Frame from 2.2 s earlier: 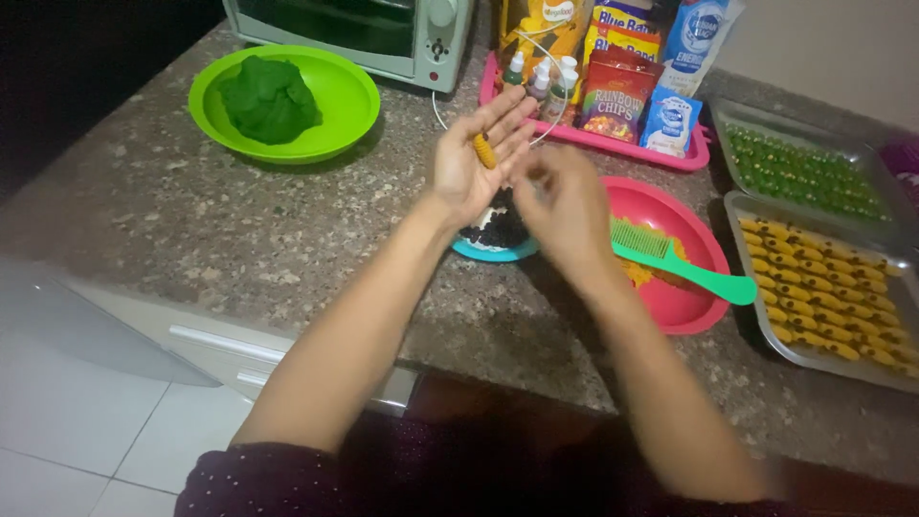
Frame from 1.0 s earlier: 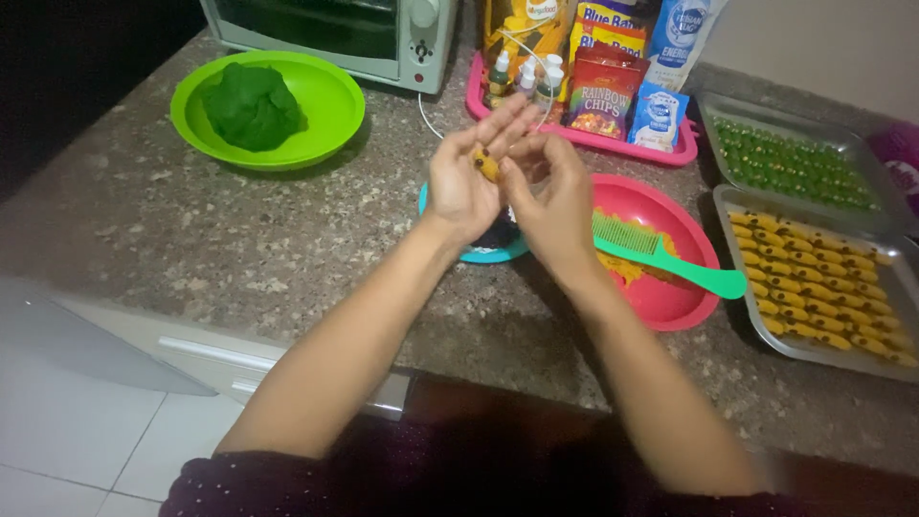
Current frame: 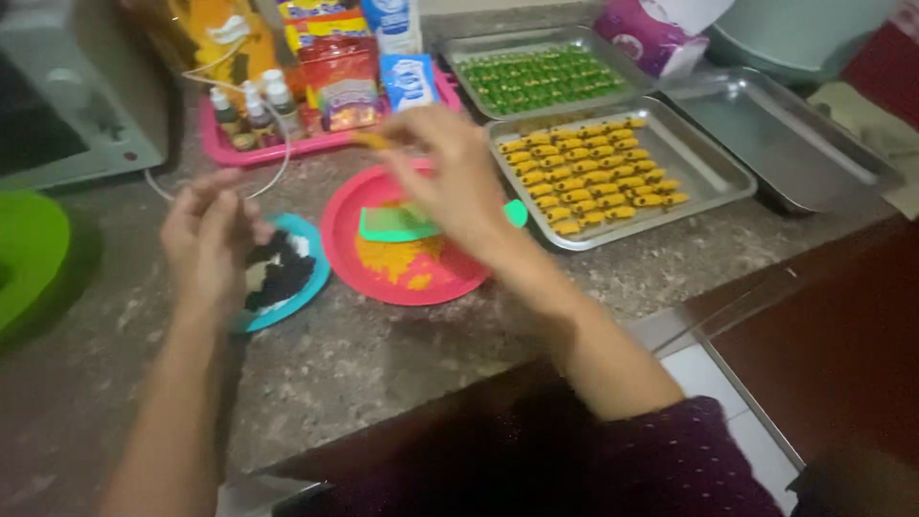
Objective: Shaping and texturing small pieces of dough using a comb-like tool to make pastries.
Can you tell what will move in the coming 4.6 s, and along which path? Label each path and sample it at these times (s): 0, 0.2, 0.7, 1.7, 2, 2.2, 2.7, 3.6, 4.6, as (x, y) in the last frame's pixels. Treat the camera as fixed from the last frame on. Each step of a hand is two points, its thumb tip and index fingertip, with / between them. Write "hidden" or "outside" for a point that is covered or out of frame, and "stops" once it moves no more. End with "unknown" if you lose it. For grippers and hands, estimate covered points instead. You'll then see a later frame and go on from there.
yellow dough piece: (372, 139) (604, 101) (659, 126) (639, 129) stops
green plastic comb: (428, 221) (428, 221) (428, 221) (445, 222) (434, 209) (434, 194) (503, 206) stops
left hand: (235, 191)/(238, 178) (262, 207)/(271, 195) (267, 223)/(262, 219) (297, 226)/(279, 233) (291, 229)/(280, 229) (290, 228)/(278, 228) (295, 234)/(283, 232) (304, 236)/(292, 234) (392, 186)/(392, 173)
right hand: (378, 147)/(377, 138) (600, 108)/(605, 100) (669, 125)/(666, 124) (482, 211)/(481, 182) (470, 222)/(447, 202) (475, 203)/(451, 190) (424, 282)/(410, 224) (421, 246)/(430, 239) (400, 227)/(388, 177)

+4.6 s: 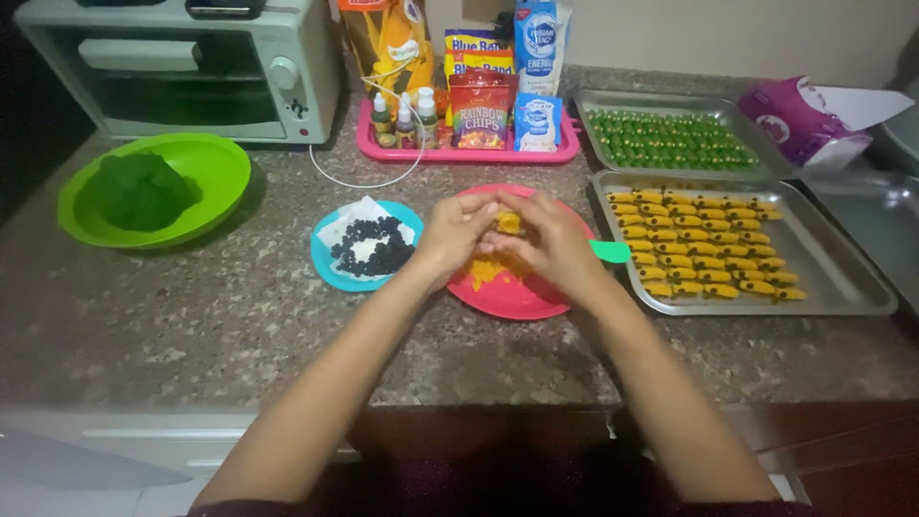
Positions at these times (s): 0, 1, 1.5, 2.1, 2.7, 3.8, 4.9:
yellow dough piece: (508, 223) (499, 224) (496, 227) (483, 222) (495, 229) (496, 231) (487, 219)
left hand: (498, 205)/(501, 195) (499, 225)/(499, 200) (495, 232)/(494, 201) (491, 225)/(492, 191) (509, 248)/(515, 212) (502, 238)/(511, 215) (495, 223)/(511, 226)
right hand: (495, 241)/(498, 196) (496, 230)/(490, 211) (499, 234)/(498, 218) (499, 230)/(493, 196) (495, 244)/(502, 218) (504, 225)/(507, 224) (487, 234)/(500, 224)

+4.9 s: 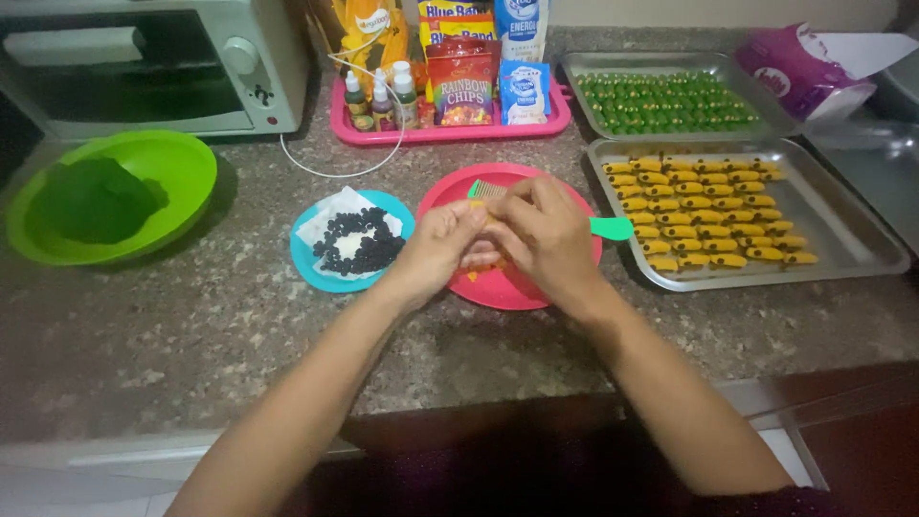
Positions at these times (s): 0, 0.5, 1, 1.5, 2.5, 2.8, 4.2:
yellow dough piece: (480, 207) (492, 225) (488, 214) (483, 203) hidden hidden hidden
left hand: (489, 211)/(506, 212) (492, 217)/(506, 213) (493, 215)/(499, 192) (484, 208)/(494, 190) (437, 182)/(485, 164) (439, 159)/(490, 87) (450, 161)/(516, 165)
right hand: (481, 225)/(495, 212) (483, 233)/(489, 203) (487, 224)/(489, 209) (499, 210)/(496, 185) (484, 178)/(418, 105) (444, 178)/(460, 121) (480, 217)/(463, 106)

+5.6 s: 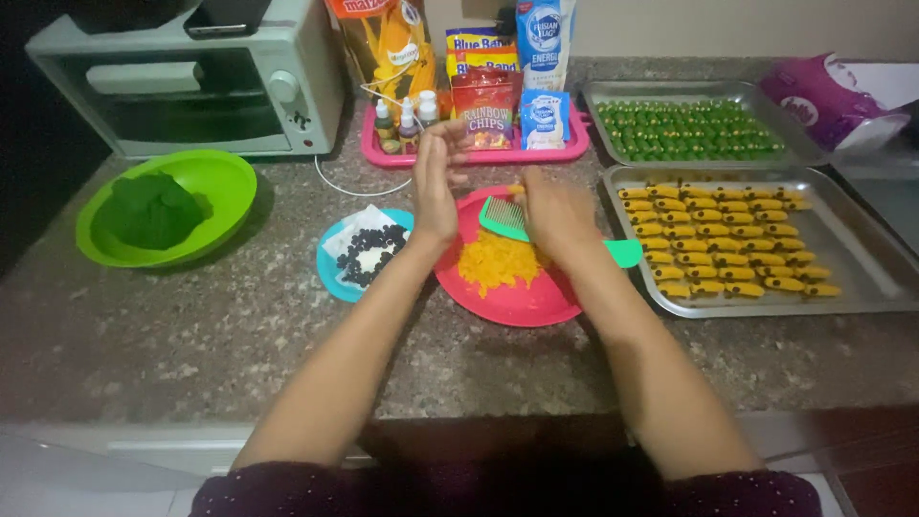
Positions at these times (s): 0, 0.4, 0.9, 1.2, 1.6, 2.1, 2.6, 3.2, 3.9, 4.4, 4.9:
green plastic comb: (546, 233) (545, 212) (540, 217) (527, 196) (504, 236) (517, 256) (523, 264) (520, 245) (576, 262) stops
yellow dough piece: (517, 190) (548, 145) (533, 155) (517, 158) (482, 225) (481, 224) (480, 223) (508, 213) (440, 237) (449, 260) (401, 236)
left hand: (439, 138)/(462, 120) (470, 150)/(490, 144) (488, 168)/(528, 173) (475, 165)/(490, 169) (469, 214)/(479, 213) (446, 221)/(492, 208) (468, 229)/(504, 229) (472, 216)/(496, 212) (432, 211)/(466, 190) (427, 213)/(479, 219) (394, 206)/(431, 182)
right hand: (515, 197)/(530, 187) (542, 158)/(549, 147) (532, 166)/(537, 160) (517, 168)/(524, 156) (471, 178)/(459, 146) (438, 192)/(448, 127) (468, 148)/(483, 112) (504, 224)/(515, 221) (447, 261)/(447, 229) (457, 283)/(451, 238) (472, 234)/(483, 216)

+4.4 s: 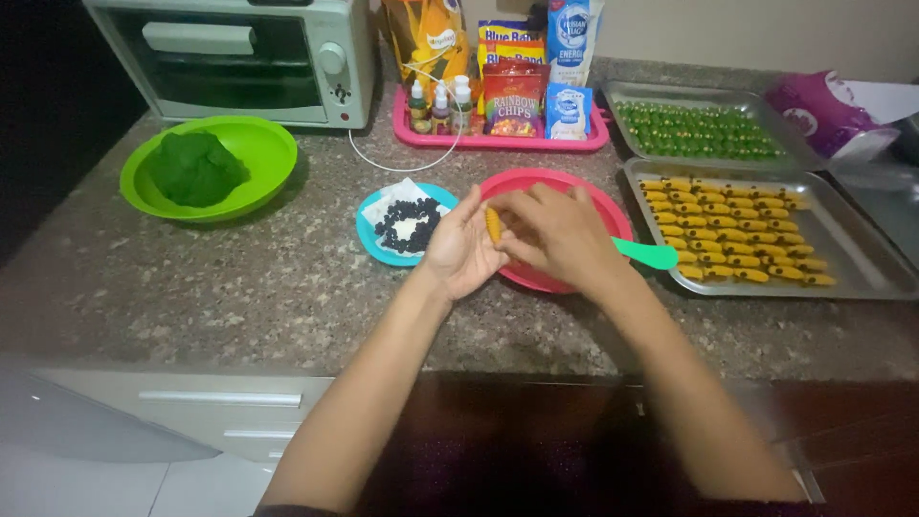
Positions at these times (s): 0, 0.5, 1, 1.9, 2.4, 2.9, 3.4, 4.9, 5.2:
yellow dough piece: (492, 225) (445, 203) (349, 190) (360, 192) (367, 194) (400, 208) (390, 205) (363, 195) (371, 199)
left hand: (477, 180)/(523, 189) (443, 174)/(476, 155) (332, 167)/(363, 143) (345, 166)/(372, 145) (352, 168)/(380, 147) (391, 181)/(417, 168) (381, 177)/(409, 158) (348, 168)/(370, 145) (356, 173)/(379, 149)
right hand: (498, 247)/(495, 206) (514, 204)/(525, 187) (439, 218)/(448, 211) (408, 235)/(414, 235) (412, 226)/(419, 219) (410, 191)/(411, 185) (431, 186)/(437, 183) (425, 183)/(428, 180) (434, 191)/(407, 184)

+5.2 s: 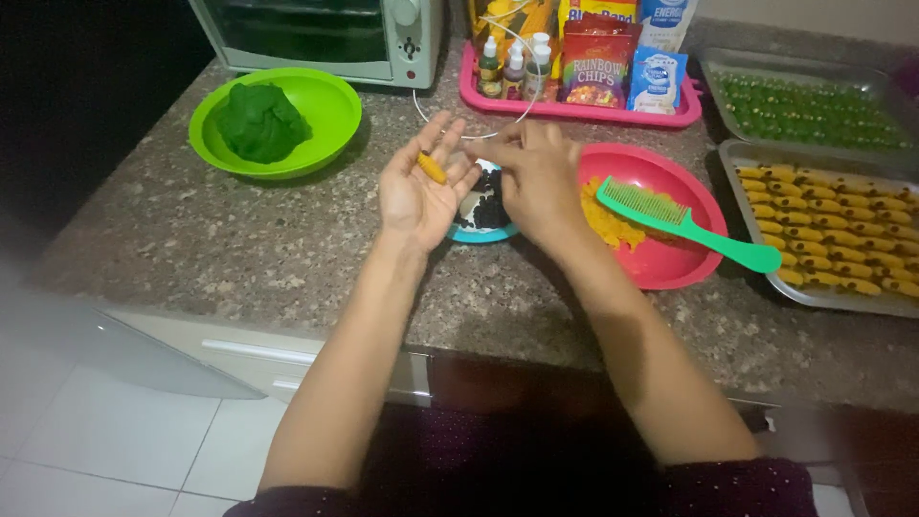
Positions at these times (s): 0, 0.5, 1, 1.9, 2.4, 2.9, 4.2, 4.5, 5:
yellow dough piece: (432, 168) (413, 162) (416, 162) (445, 174) (451, 174) (461, 167) outside outside outside
left hand: (419, 138)/(444, 113) (393, 134)/(417, 103) (397, 133)/(422, 100) (439, 143)/(465, 119) (449, 148)/(473, 127) (457, 147)/(487, 123) (523, 208)/(536, 201) (522, 224)/(520, 214) (506, 215)/(512, 208)
right hand: (502, 164)/(474, 155) (470, 202)/(473, 199) (465, 200)/(468, 195) (475, 180)/(482, 170) (457, 186)/(460, 177) (460, 183)/(466, 167) outside outside outside

